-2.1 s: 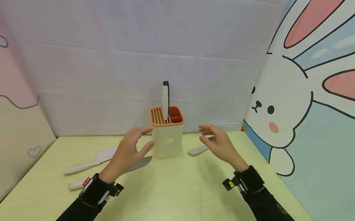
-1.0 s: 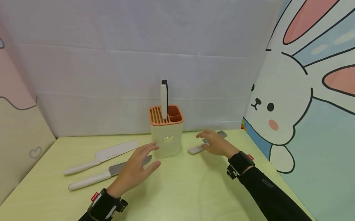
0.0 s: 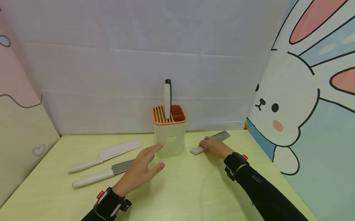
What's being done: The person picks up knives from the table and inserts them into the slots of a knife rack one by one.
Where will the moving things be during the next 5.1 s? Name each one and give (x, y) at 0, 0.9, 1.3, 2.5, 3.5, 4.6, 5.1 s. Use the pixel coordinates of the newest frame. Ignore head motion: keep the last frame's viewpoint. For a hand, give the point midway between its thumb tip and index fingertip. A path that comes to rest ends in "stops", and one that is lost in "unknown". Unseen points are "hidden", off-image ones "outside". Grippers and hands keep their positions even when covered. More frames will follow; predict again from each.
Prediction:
small white-handled knife: (210, 143) (210, 144) (211, 147) (199, 151) (184, 145) (175, 143) (172, 146)
right hand: (201, 148) (201, 151) (201, 154) (190, 154) (181, 143) (174, 135) (172, 138)

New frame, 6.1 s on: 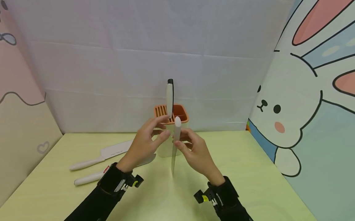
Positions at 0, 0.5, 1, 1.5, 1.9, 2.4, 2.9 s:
small white-handled knife: (175, 145) (176, 144) (176, 144) (176, 143) (175, 143) (172, 131) (169, 101)
left hand: (169, 126) (177, 124) (180, 125) unknown
right hand: (174, 138) (175, 137) (175, 137) (175, 137) (175, 136) (180, 132) (181, 131)

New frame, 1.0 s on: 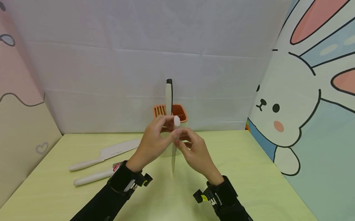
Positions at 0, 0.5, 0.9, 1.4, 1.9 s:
small white-handled knife: (175, 144) (175, 144) (174, 144) (171, 131) (167, 102)
right hand: (174, 138) (174, 138) (174, 137) (179, 132) (180, 132)

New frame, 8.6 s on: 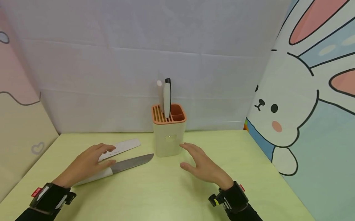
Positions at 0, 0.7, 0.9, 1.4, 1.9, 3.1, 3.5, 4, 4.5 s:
large white-handled chef's knife with gray blade: (114, 169) (114, 169) (114, 169) (114, 169) (115, 172) (138, 171) (146, 169) (154, 169) (164, 168)
left hand: (115, 155) (107, 173) (104, 176) (102, 177) (103, 180) (126, 177) (135, 175) (143, 175) (154, 174)

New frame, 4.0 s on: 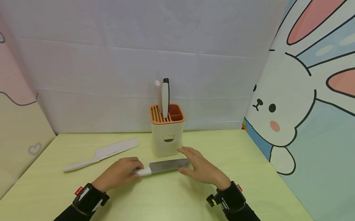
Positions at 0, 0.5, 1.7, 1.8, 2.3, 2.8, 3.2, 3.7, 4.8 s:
large white-handled chef's knife with gray blade: (152, 169) (162, 168) (171, 168) stops
left hand: (141, 175) (152, 174) (162, 174) (162, 174) (162, 173) (156, 159) (148, 156) (146, 153) unknown

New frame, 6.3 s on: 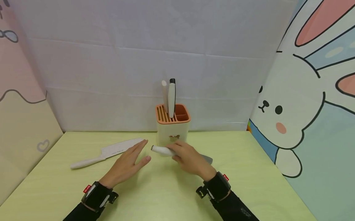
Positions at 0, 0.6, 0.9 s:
large white-handled chef's knife with gray blade: (183, 157) (185, 148) (183, 146)
right hand: (168, 153) (173, 141) (175, 137)

